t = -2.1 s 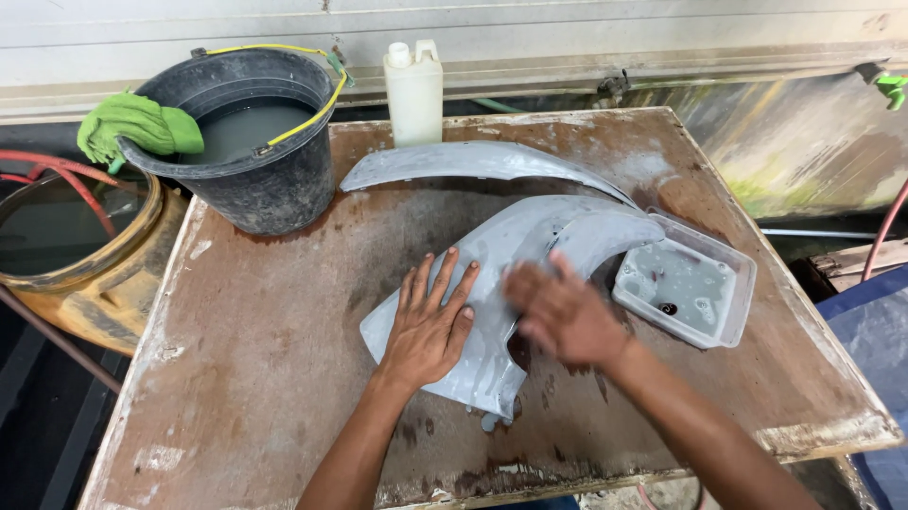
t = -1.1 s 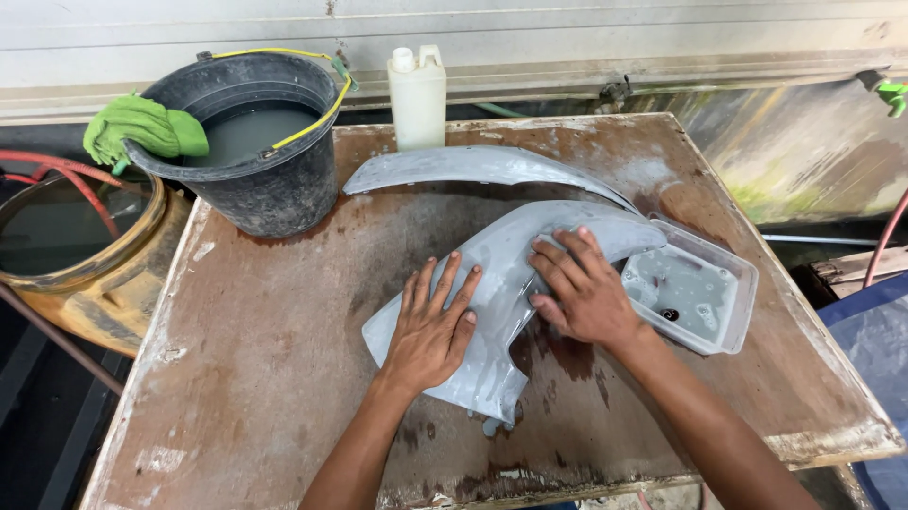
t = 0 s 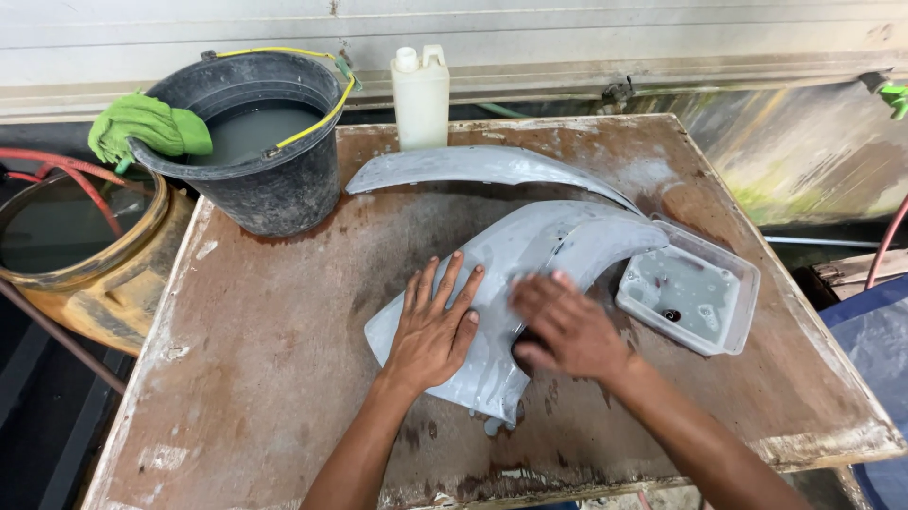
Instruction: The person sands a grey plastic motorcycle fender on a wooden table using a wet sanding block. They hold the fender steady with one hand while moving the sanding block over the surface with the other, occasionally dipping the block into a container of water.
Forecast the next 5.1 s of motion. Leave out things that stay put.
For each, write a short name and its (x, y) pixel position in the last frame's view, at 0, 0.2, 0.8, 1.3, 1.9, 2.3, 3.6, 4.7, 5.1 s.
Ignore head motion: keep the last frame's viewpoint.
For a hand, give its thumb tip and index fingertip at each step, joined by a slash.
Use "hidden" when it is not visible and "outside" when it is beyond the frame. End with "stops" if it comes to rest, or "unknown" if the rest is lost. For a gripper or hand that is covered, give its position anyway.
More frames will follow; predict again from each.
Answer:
right hand: (514, 343)/(508, 293) (522, 315)/(525, 263) (506, 359)/(502, 308) (517, 342)/(510, 291) (522, 316)/(525, 262) (529, 303)/(532, 251) (539, 302)/(532, 252) (514, 359)/(506, 306) (518, 350)/(509, 304)

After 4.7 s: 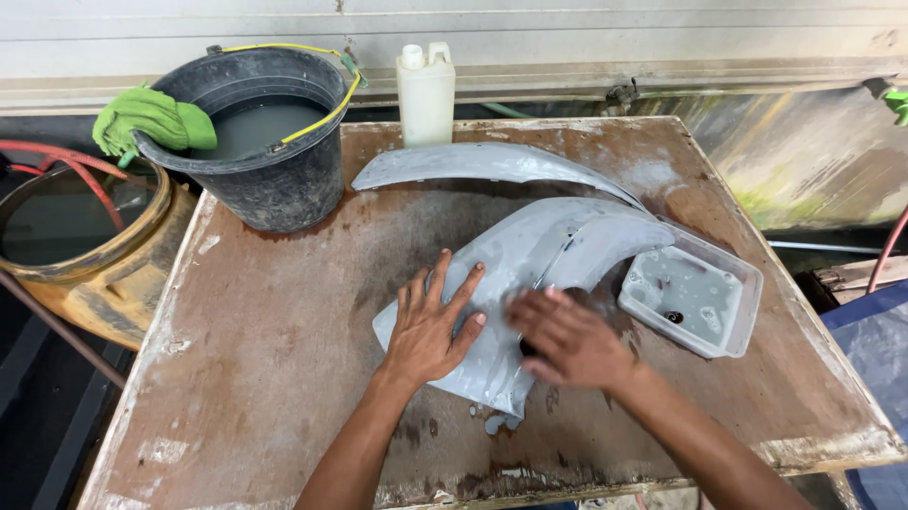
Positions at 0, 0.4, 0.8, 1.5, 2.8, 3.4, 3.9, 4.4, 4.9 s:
wide grey plastic motorcycle fender: (506, 283) (506, 284) (509, 281) (508, 285) (454, 273) (443, 282) (454, 285) (459, 283) (462, 286)
small dark sanding block: (531, 341) (530, 342) (533, 341) hidden (637, 256) (575, 269) (545, 274) (515, 278) hidden
left hand: (481, 316)/(480, 266) (480, 314)/(481, 266) (481, 315)/(482, 266) (483, 318)/(480, 267) (455, 331)/(449, 224) (453, 334)/(440, 229) (484, 335)/(458, 240) stops
right hand: (517, 359)/(509, 306) (522, 350)/(513, 304) (512, 361)/(504, 311) (560, 288)/(547, 252) (642, 261)/(636, 254) (576, 275)/(568, 264) (537, 286)/(538, 240) (498, 343)/(497, 283) (528, 325)/(524, 273)

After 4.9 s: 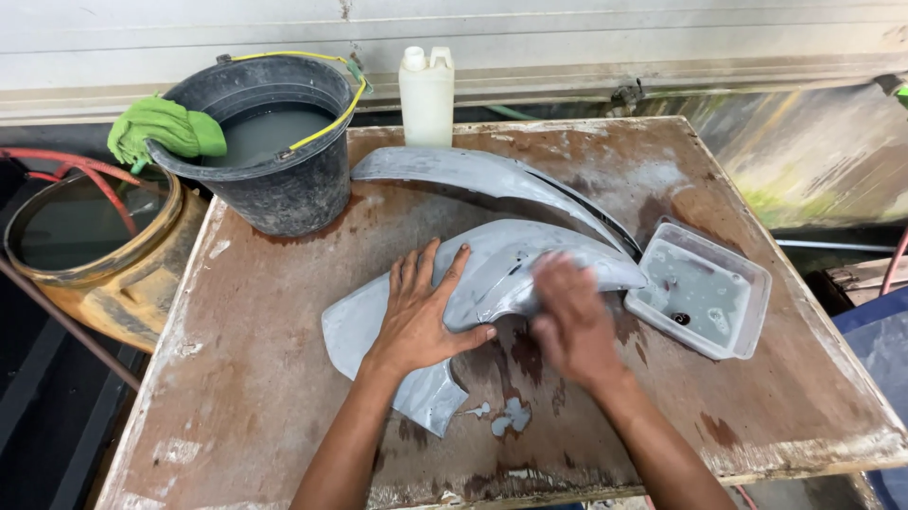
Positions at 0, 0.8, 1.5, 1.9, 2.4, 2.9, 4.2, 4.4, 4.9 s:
left hand: (490, 336)/(464, 247) (503, 333)/(477, 252) (515, 330)/(502, 241) (518, 329)/(512, 241) (508, 327)/(507, 239) (509, 330)/(507, 234) (509, 329)/(501, 237) (511, 328)/(500, 238) (507, 309)/(502, 243)
right hand: (530, 327)/(524, 275) (553, 310)/(570, 254) (551, 315)/(566, 263) (542, 319)/(562, 269) (555, 307)/(589, 260) (546, 315)/(572, 265) (528, 316)/(533, 265) (515, 326)/(521, 270) (558, 301)/(558, 257)

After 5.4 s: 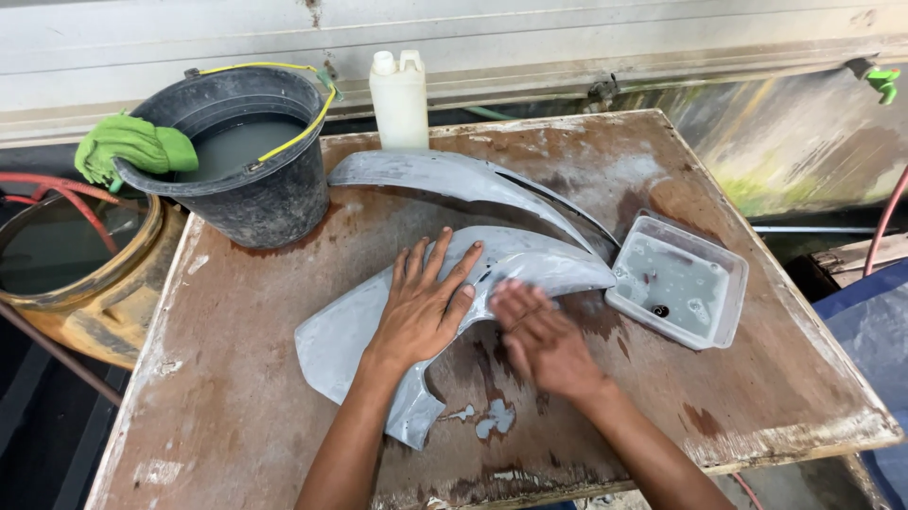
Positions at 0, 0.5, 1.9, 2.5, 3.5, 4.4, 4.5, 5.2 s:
right hand: (508, 330)/(495, 292) (518, 330)/(508, 294) (507, 330)/(495, 297) (499, 340)/(486, 309) (504, 329)/(489, 295) (495, 335)/(480, 303) (516, 309)/(504, 273) (506, 316)/(492, 279)

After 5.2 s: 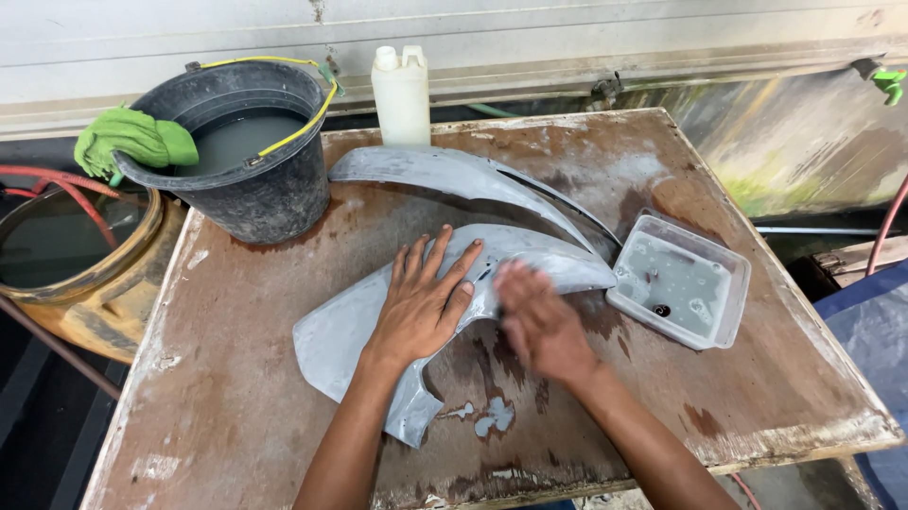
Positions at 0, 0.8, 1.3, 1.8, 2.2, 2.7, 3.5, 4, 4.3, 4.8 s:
right hand: (508, 317)/(493, 279) (510, 311)/(502, 273) (495, 333)/(478, 297) (514, 313)/(507, 272) (491, 345)/(485, 297) (523, 311)/(510, 277) (513, 336)/(495, 306) (530, 311)/(517, 277) (529, 309)/(515, 275) (507, 328)/(491, 296)

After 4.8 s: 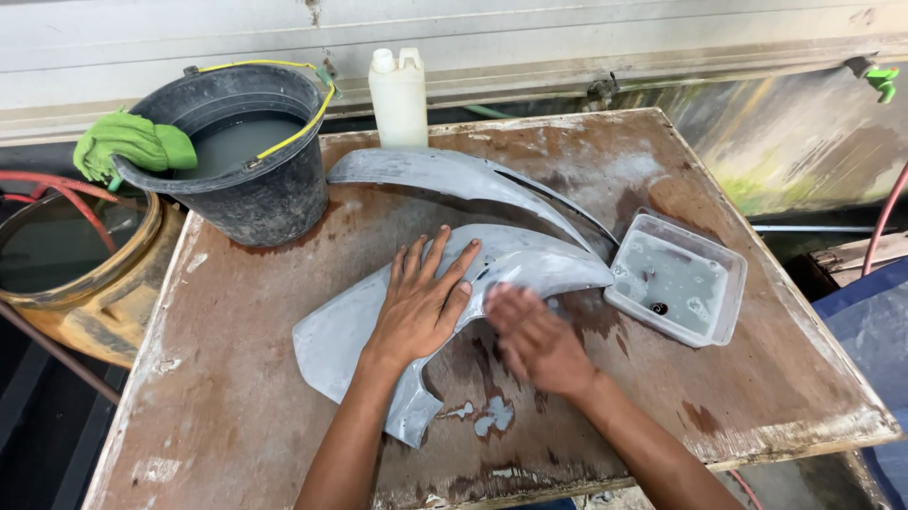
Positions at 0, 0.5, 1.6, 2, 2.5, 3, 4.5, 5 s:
left hand: (463, 286)/(475, 243) (463, 287)/(475, 245) (461, 287)/(475, 245) (461, 287)/(474, 245) (463, 286)/(476, 244) (463, 287)/(474, 245) (480, 334)/(476, 249) (477, 334)/(471, 247)
right hand: (506, 326)/(490, 294) (527, 305)/(515, 270) (515, 317)/(505, 280) (492, 340)/(489, 292) (497, 332)/(497, 284) (498, 333)/(511, 276) (521, 305)/(515, 263) (510, 288)/(505, 246)

